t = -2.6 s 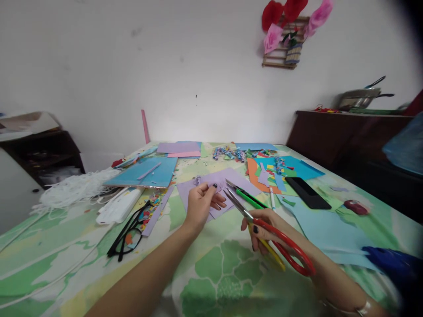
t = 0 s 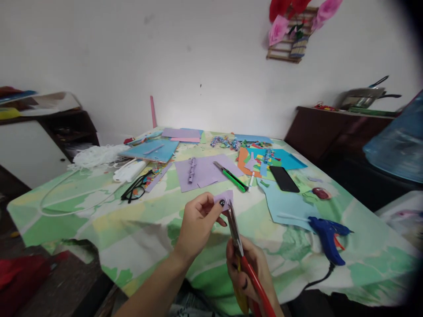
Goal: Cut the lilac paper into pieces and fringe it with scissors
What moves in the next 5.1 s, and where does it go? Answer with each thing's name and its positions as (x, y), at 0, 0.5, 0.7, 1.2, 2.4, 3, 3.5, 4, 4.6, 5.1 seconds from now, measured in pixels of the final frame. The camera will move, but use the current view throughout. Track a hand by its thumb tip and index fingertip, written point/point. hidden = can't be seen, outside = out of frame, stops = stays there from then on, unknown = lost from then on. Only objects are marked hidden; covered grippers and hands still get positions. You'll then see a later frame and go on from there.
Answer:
right hand: (242, 283)/(230, 259) (242, 277)/(232, 260) (240, 278)/(233, 261) (240, 282)/(232, 261) (229, 275)/(231, 263) (239, 280)/(231, 263) (236, 277)/(229, 259) (234, 279)/(227, 259) (235, 277)/(227, 260) (230, 276)/(228, 258)

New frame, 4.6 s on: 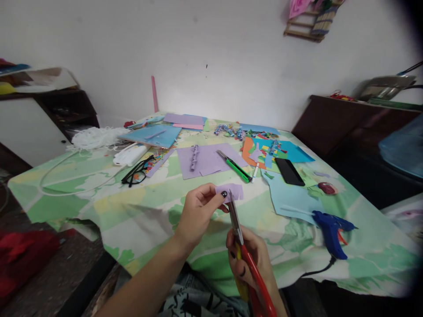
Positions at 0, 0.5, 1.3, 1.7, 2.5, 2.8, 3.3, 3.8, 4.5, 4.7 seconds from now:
right hand: (239, 268)/(229, 249) (234, 267)/(231, 247) (231, 266)/(233, 250) (230, 263)/(233, 249) (242, 266)/(232, 250) (241, 265)/(234, 250) (240, 264)/(234, 250) (228, 265)/(233, 250) (224, 263)/(235, 251) (222, 262)/(234, 252)

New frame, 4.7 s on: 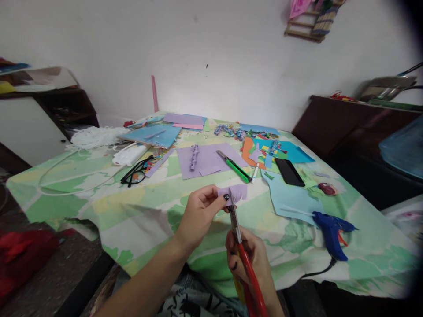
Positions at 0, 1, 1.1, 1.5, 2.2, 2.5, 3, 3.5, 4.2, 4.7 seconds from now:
scissors with red and yellow handles: (241, 247) (235, 224) (235, 225) (236, 227) (234, 226) stops
small fringed lilac paper strip: (233, 193) (221, 179) (221, 181) (223, 184) stops
left hand: (230, 196)/(229, 203) (222, 181)/(221, 186) (222, 182)/(222, 186) (224, 185)/(223, 188) stops
right hand: (221, 264)/(233, 254) (226, 233)/(227, 228) (225, 234)/(226, 228) (229, 235)/(227, 231) (223, 235)/(226, 232) (223, 236)/(226, 233) (222, 235)/(226, 233) (228, 233)/(225, 231) (225, 236)/(226, 232) (221, 237)/(226, 233)

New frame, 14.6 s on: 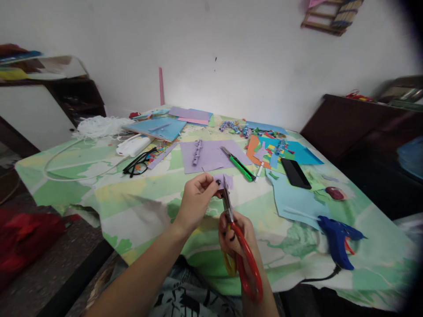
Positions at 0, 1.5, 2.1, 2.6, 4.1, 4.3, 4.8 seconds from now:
right hand: (226, 230)/(224, 230) (220, 232)/(224, 231) (227, 235)/(223, 230) (222, 237)/(224, 231) (223, 232)/(223, 230) (220, 237)/(224, 231) (220, 233)/(225, 230)

